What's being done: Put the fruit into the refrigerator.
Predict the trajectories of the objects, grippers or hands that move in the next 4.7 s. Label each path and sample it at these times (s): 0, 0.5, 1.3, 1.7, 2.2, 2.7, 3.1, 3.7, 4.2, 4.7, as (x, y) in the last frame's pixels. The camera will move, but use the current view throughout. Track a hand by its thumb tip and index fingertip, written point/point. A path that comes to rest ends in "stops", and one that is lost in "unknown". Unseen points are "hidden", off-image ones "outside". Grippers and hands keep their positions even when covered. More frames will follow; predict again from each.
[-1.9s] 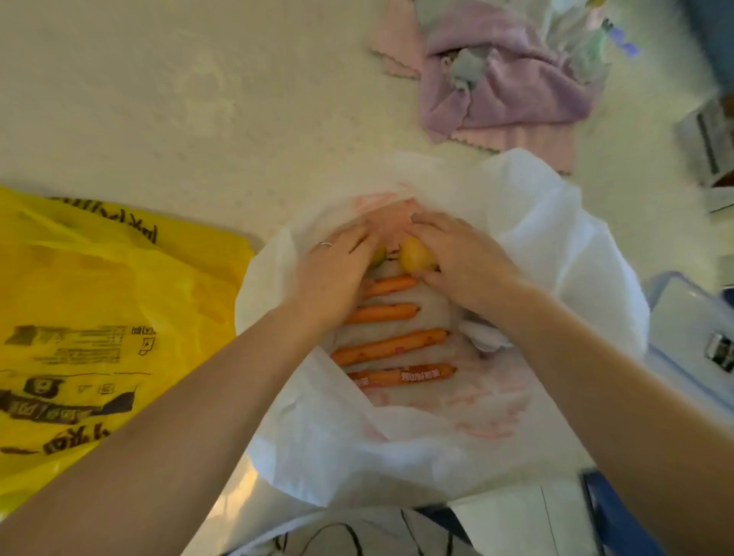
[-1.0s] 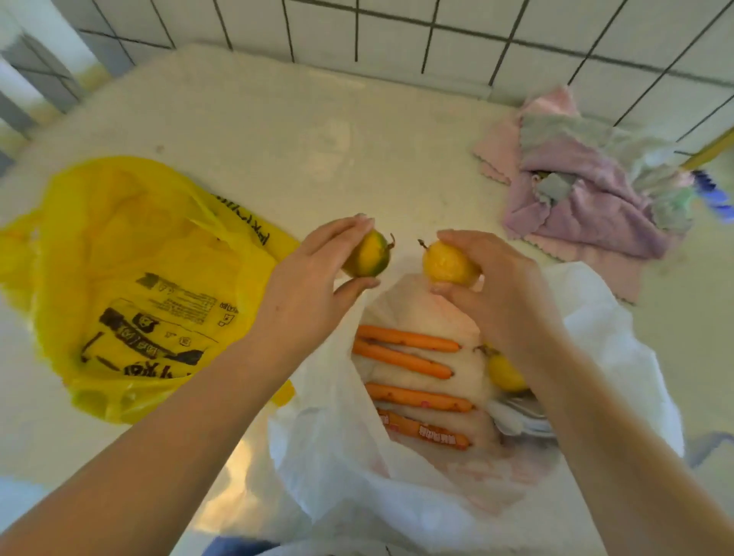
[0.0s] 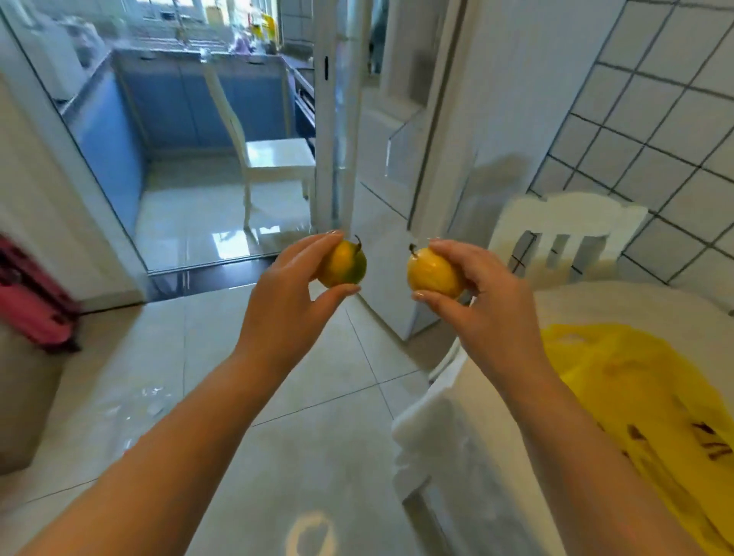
green and yellow passion fruit: (342, 264) (249, 152) (303, 62) (377, 71) (422, 79) (433, 99) (438, 114) (438, 120) (429, 122) (429, 122)
yellow passion fruit: (436, 273) (294, 139) (320, 36) (379, 46) (413, 66) (421, 89) (431, 108) (432, 116) (419, 123) (419, 123)
left hand: (359, 289)/(338, 231) (256, 155)/(238, 123) (304, 66)/(305, 41) (376, 80)/(386, 59) (421, 85)/(439, 73) (431, 109)/(451, 100) (437, 120)/(458, 117) (435, 124)/(455, 127) (420, 90)/(440, 80) (359, 123)/(381, 97)
right hand: (413, 297)/(427, 239) (282, 152)/(290, 118) (319, 52)/(338, 31) (382, 64)/(404, 48) (413, 87)/(436, 68) (421, 107)/(440, 93) (430, 123)/(447, 113) (429, 129)/(443, 122) (419, 104)/(439, 85) (365, 123)/(387, 96)

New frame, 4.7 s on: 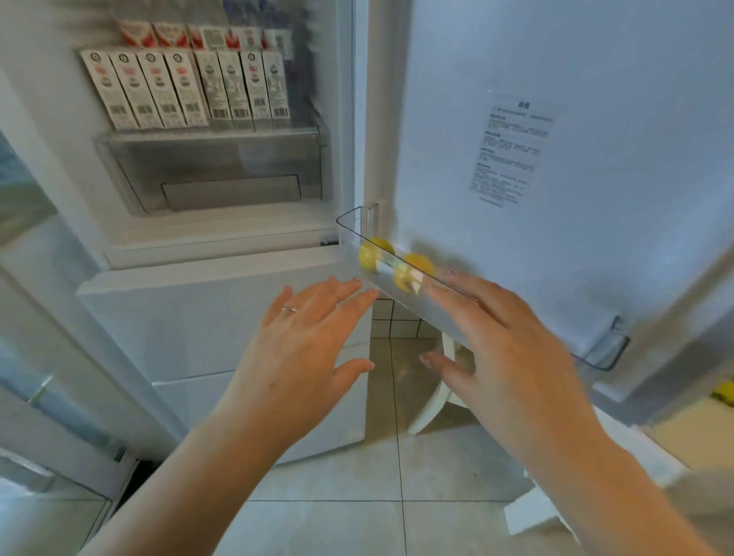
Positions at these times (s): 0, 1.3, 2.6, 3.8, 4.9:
left hand: (366, 370)/(369, 294) outside outside outside outside
right hand: (424, 366)/(431, 292) outside outside outside outside

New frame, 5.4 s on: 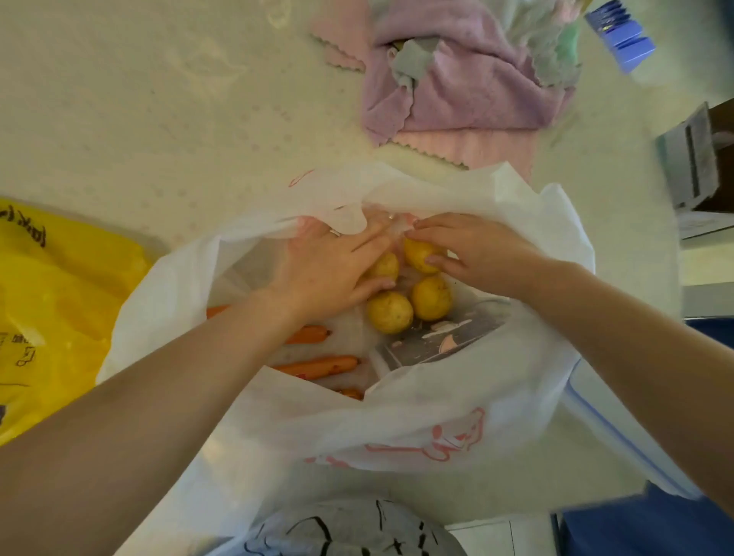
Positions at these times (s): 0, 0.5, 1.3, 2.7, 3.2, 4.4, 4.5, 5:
wrinkled orange-yellow passion fruit: (383, 267) (383, 267) outside hidden hidden hidden hidden hidden
wrinkled pale yellow passion fruit: (423, 253) (424, 250) outside hidden hidden hidden hidden hidden
left hand: (392, 276)/(398, 222) (369, 291)/(391, 257) outside unknown
right hand: (427, 254)/(405, 228) (426, 267)/(403, 228) outside unknown

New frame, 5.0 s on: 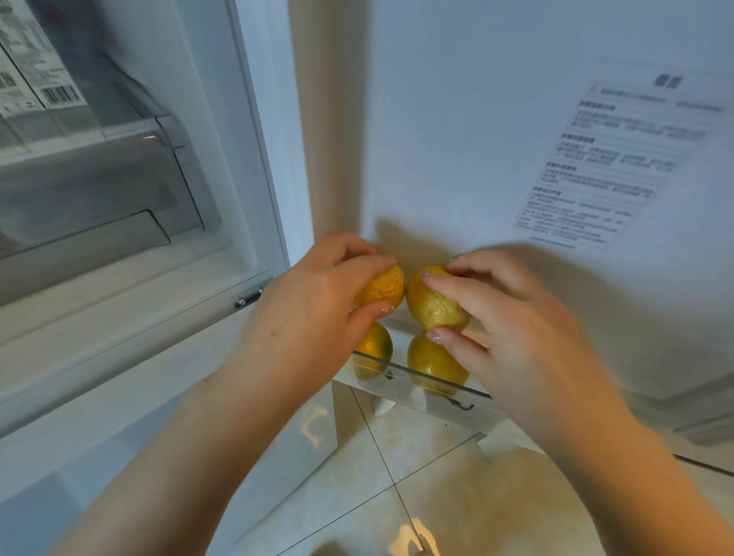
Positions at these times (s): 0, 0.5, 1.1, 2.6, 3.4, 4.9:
wrinkled pale yellow passion fruit: (437, 299) (432, 302) (418, 315) stops
left hand: (389, 298)/(392, 256) (401, 298)/(405, 260) (471, 487)/(438, 412) outside outside (729, 216)/(724, 200)
right hand: (433, 337)/(421, 281) (436, 335)/(421, 281) (534, 450)/(518, 376) outside outside outside/(710, 200)

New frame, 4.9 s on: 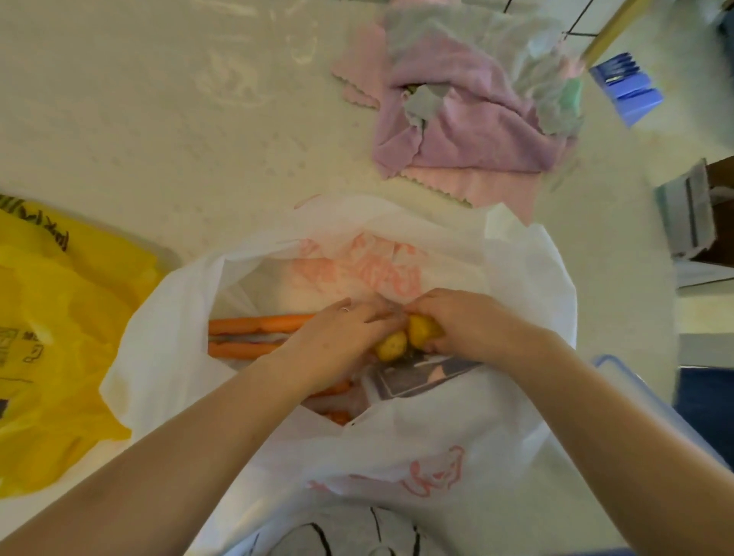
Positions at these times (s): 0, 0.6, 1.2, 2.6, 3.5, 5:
round yellow passion fruit: (390, 344) (343, 326) outside hidden hidden hidden
golden passion fruit with stem: (424, 329) (423, 293) outside hidden hidden hidden
left hand: (371, 356)/(406, 318) (342, 338)/(355, 284) outside unknown
right hand: (420, 345)/(392, 301) (417, 316)/(407, 257) outside unknown

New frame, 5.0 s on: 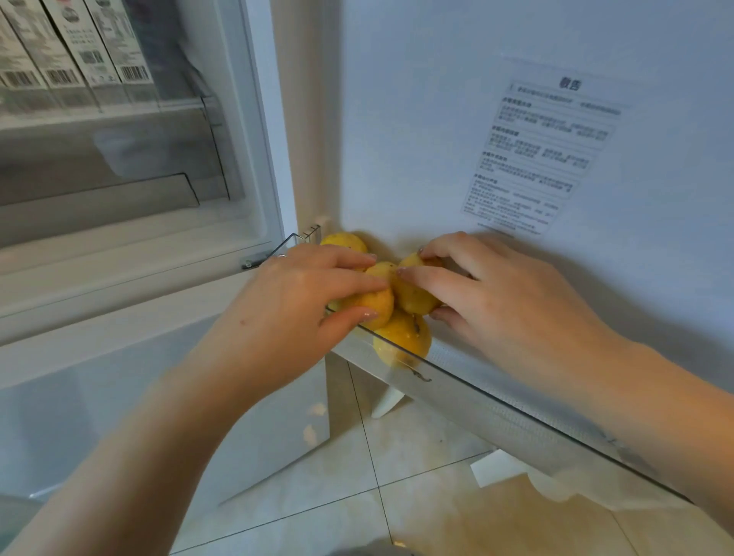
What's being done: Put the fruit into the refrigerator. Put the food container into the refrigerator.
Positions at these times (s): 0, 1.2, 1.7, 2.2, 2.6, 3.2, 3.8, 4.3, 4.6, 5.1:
left hand: (377, 304)/(388, 276) outside/(395, 469) outside outside outside outside outside outside outside outside
right hand: (439, 308)/(410, 272) outside/(515, 477) outside outside outside outside outside outside outside outside

